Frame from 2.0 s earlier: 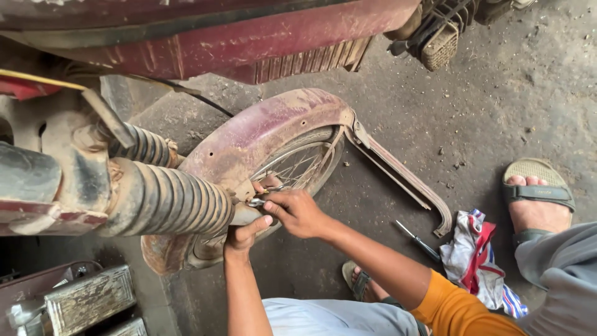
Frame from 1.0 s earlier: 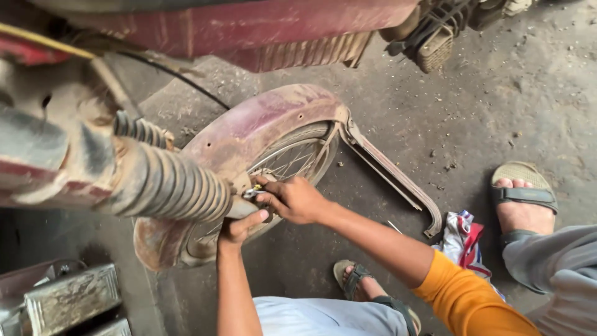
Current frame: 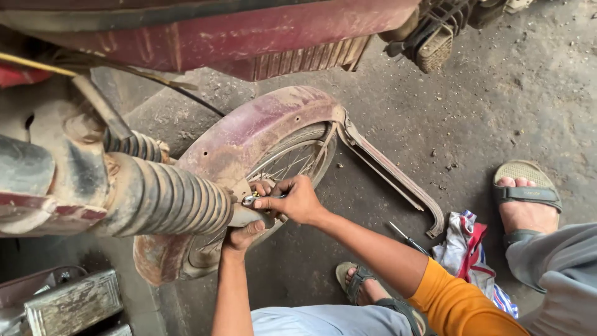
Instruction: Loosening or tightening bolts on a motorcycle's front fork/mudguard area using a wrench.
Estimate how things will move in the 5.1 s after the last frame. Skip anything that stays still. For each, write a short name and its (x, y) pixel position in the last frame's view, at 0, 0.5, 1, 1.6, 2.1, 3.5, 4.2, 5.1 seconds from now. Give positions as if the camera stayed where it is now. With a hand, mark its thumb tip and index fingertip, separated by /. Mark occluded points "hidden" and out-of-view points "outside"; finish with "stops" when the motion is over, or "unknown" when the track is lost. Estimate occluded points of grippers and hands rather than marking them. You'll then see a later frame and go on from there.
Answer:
small silver wrench: (260, 198) (261, 186) (275, 193) (266, 200) (263, 205) (265, 202) (253, 177) (253, 196)
left hand: (263, 227)/(262, 192) (265, 212)/(262, 198) (262, 212)/(246, 198) (268, 211)/(263, 202) (269, 214)/(262, 196) (267, 215)/(259, 195) (264, 210)/(258, 202) (261, 214)/(258, 206)
right hand: (258, 203)/(273, 204) (259, 195)/(279, 174) (277, 200)/(285, 194) (273, 205)/(272, 199) (270, 206)/(271, 206) (271, 205)/(268, 198) (277, 197)/(268, 192) (263, 199)/(257, 192)

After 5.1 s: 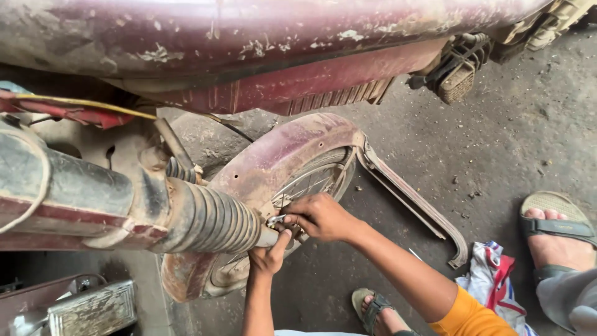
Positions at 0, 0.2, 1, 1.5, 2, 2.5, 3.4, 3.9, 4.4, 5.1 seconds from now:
small silver wrench: (279, 219) (283, 225) (280, 238) (280, 237) (280, 242) (284, 231) (289, 234) (290, 228) (290, 226) (287, 221)
left hand: (286, 234)/(284, 227) (287, 237)/(279, 222) (285, 243)/(284, 235) (288, 245)/(285, 227) (288, 262)/(288, 225) (291, 253)/(290, 221) (284, 250)/(274, 228) (292, 248)/(289, 230) (293, 246)/(282, 219) (289, 244)/(285, 221)
right hand: (288, 222)/(283, 216) (295, 226)/(290, 218) (284, 240)/(285, 238) (283, 242)/(293, 244) (284, 246)/(289, 251) (292, 232)/(300, 229) (297, 237)/(300, 232) (299, 230)/(299, 224) (299, 231)/(298, 223) (297, 224)/(303, 216)

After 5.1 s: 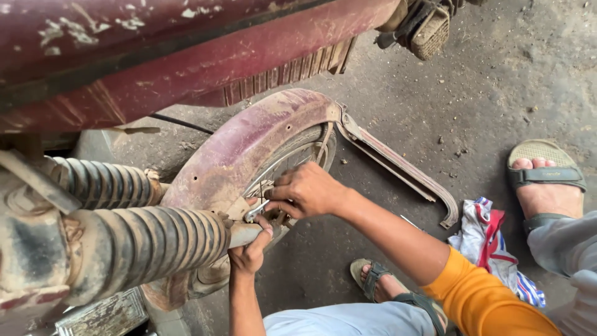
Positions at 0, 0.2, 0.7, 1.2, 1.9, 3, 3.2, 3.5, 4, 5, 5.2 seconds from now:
small silver wrench: (259, 208) (255, 202) (262, 211) (266, 213) (270, 215) (266, 219) (265, 219) (261, 213) (286, 199) (264, 220) (268, 217)
left hand: (266, 231)/(259, 207) (266, 229)/(266, 224) (268, 231)/(257, 205) (270, 232)/(270, 220) (271, 238)/(269, 225) (268, 238)/(268, 233) (270, 237)/(269, 228) (268, 237)/(262, 216) (271, 231)/(261, 203) (276, 241)/(268, 205) (276, 239)/(266, 207)
right hand: (271, 210)/(277, 201) (269, 204)/(272, 193) (274, 213)/(278, 204) (285, 222)/(287, 212) (278, 216)/(277, 209) (271, 222)/(272, 217) (273, 220)/(275, 213) (277, 214)/(277, 204) (302, 210)/(301, 198) (269, 224)/(273, 220) (272, 220)/(282, 218)

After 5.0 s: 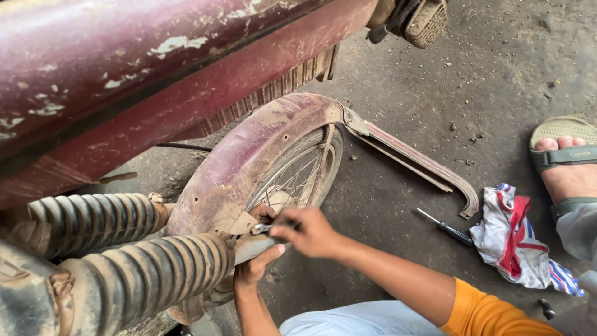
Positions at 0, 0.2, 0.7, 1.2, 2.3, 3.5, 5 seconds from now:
small silver wrench: (266, 228) (270, 224) (273, 225) (275, 226) (271, 227) (266, 230) (285, 200)
left hand: (280, 248)/(269, 212) (280, 246)/(268, 214) (281, 252)/(273, 223) (280, 250)/(268, 210) (277, 242)/(263, 221) (280, 253)/(274, 229) (280, 251)/(260, 231)
right hand: (272, 231)/(276, 227) (274, 227)/(284, 224) (286, 234)/(286, 224) (279, 230)/(283, 226) (302, 241)/(289, 224) (273, 238)/(273, 231) (320, 215)/(301, 200)

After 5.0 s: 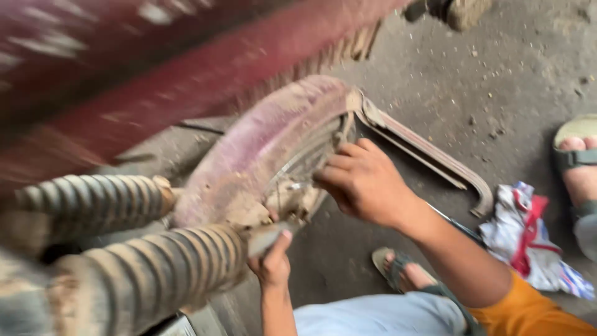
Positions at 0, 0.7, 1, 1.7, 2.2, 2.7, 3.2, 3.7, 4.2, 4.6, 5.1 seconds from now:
small silver wrench: (300, 186) (278, 225) (280, 215) (289, 212) (283, 218) (280, 218) (282, 218) (280, 222) (280, 220) (280, 221) (281, 225)
left hand: (288, 238)/(268, 217) (287, 239)/(261, 210) (286, 239)/(266, 211) (286, 239)/(264, 208) (287, 239)/(266, 208) (288, 239)/(268, 211) (282, 237)/(272, 216) (284, 241)/(266, 210) (285, 241)/(266, 210) (287, 241)/(269, 211) (286, 241)/(278, 226)
right hand: (336, 203)/(317, 187) (284, 228)/(289, 223) (296, 217)/(296, 209) (295, 213)/(297, 207) (290, 220)/(292, 215) (293, 223)/(291, 213) (295, 215)/(293, 203) (289, 220)/(289, 214) (290, 224)/(290, 217) (291, 224)/(288, 216) (295, 220)/(296, 213)

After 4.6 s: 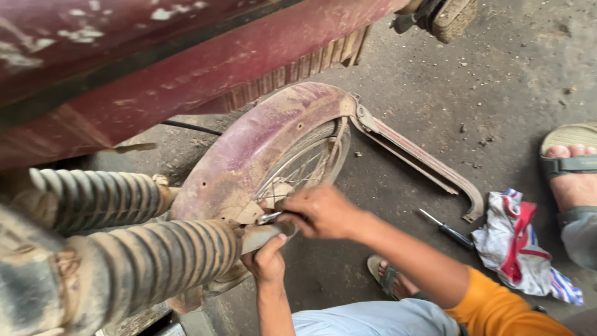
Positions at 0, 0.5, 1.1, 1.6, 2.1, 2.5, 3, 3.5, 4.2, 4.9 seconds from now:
small silver wrench: (271, 217) (273, 221) (271, 220) (272, 218) (275, 209) (273, 216) (279, 199) (277, 199) (281, 194) (280, 204)
left hand: (278, 239)/(260, 209) (277, 240)/(269, 224) (277, 241)/(258, 209) (277, 242)/(260, 210) (273, 237)/(257, 209) (268, 241)/(250, 210) (271, 235)/(261, 213) (257, 246)/(250, 224) (248, 240)/(248, 228) (242, 240)/(244, 227)
right hand: (283, 221)/(280, 212) (287, 216)/(288, 210) (278, 224)/(281, 218) (284, 222)/(287, 216) (289, 222)/(291, 210) (257, 223)/(256, 225) (256, 220)/(261, 221) (252, 217)/(254, 222) (250, 219)/(256, 222) (255, 215)/(259, 229)

